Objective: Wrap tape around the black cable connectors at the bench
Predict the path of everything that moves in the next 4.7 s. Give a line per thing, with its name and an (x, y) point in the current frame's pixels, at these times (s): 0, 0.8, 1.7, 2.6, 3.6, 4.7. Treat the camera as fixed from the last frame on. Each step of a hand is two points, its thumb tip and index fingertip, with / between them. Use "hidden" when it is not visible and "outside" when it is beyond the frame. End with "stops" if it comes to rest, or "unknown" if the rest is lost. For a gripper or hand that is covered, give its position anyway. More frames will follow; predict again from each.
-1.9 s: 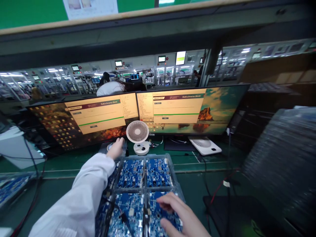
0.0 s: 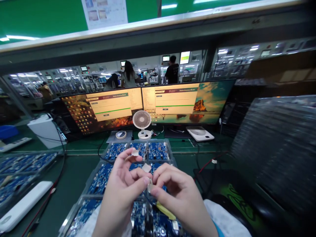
beige tape piece: (150, 187) (152, 187) (153, 184) (153, 187) (155, 176) (159, 185)
beige tape piece: (135, 153) (133, 154) (137, 155) (138, 157) (131, 164) (137, 159)
left hand: (151, 174)/(134, 150) (152, 175)/(132, 152) (150, 173)/(137, 152) (153, 182)/(138, 154) (150, 177)/(132, 161) (157, 182)/(135, 156)
right hand: (150, 187)/(156, 195) (153, 188)/(159, 200) (154, 185)/(163, 198) (152, 182)/(158, 190) (161, 180)/(167, 172) (160, 181)/(171, 177)

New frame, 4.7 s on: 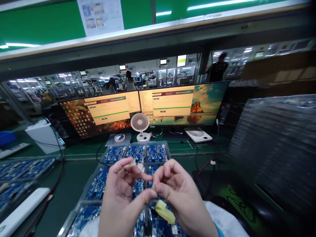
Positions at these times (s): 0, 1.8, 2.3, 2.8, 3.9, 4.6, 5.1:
beige tape piece: (140, 167) hidden hidden (129, 153) (163, 194) (178, 180) (183, 174)
cable connector with yellow tape: (165, 212) (165, 212) (165, 212) (165, 212) (165, 212) (161, 213) (178, 204)
left hand: (153, 185)/(131, 160) (126, 134)/(125, 133) (126, 132)/(126, 130) (110, 142)/(129, 149) (96, 198)/(99, 181) (137, 191)/(136, 184) (126, 195)/(128, 198)
right hand: (155, 184)/(166, 180) (150, 178)/(155, 175) unknown

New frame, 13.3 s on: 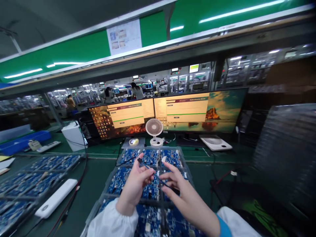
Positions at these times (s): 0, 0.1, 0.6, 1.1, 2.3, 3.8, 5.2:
beige tape piece: (164, 159) (166, 155) (165, 157) (167, 156) (160, 164) (167, 175) (163, 177)
black cable with connector: (159, 179) (159, 175) (157, 175) (162, 177) (158, 186) (158, 172) (160, 175)
left hand: (155, 167)/(143, 153) (152, 161)/(143, 151) (139, 153)/(136, 148) (154, 160)/(152, 152) (130, 153)/(132, 147) (160, 173)/(156, 163) (159, 171)/(162, 179)
right hand: (165, 186)/(162, 163) (164, 179)/(162, 159) (163, 178)/(163, 161) (163, 176)/(167, 162) (163, 190)/(160, 171) (169, 173)/(171, 180) (166, 178)/(167, 186)

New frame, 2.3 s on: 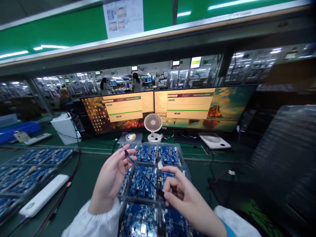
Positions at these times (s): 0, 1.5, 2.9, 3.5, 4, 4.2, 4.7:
beige tape piece: (160, 165) (169, 179) (164, 180) (166, 172) (159, 170) (159, 173) (163, 174)
black cable with connector: (157, 190) (158, 175) (161, 178) (162, 177) (160, 177) (161, 178) (163, 178)
left hand: (127, 151)/(129, 145) (160, 176)/(156, 164) (159, 173)/(163, 183) (162, 176)/(166, 179) (158, 171)/(159, 183) (158, 172)/(158, 185) (162, 179)/(172, 178)
right hand: (162, 194)/(159, 172) (172, 177)/(173, 184) (167, 181)/(168, 191) (170, 176)/(165, 169) (166, 185)/(160, 170) (171, 176)/(164, 165) (176, 176)/(175, 183)

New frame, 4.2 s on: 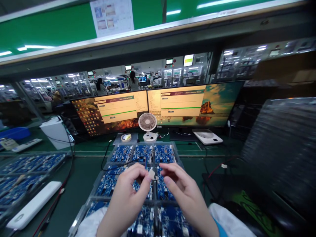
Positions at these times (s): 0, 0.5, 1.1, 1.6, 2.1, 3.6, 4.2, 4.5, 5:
beige tape piece: (152, 173) (155, 174) (160, 174) (158, 176) (157, 176) stops
left hand: (151, 172)/(151, 185) (155, 179)/(165, 177) (157, 181)/(159, 166) (157, 182)/(159, 165) (156, 181)/(158, 164) (156, 182)/(160, 178) (156, 182)/(159, 174) (156, 182)/(160, 168) (157, 183)/(162, 171)
right hand: (164, 175)/(157, 164) (168, 175)/(168, 182) (165, 174)/(160, 174) (165, 175)/(157, 174) (164, 176)/(156, 175) (162, 176)/(155, 173) (162, 178)/(155, 174) (162, 178)/(156, 173) (161, 179)/(158, 179)

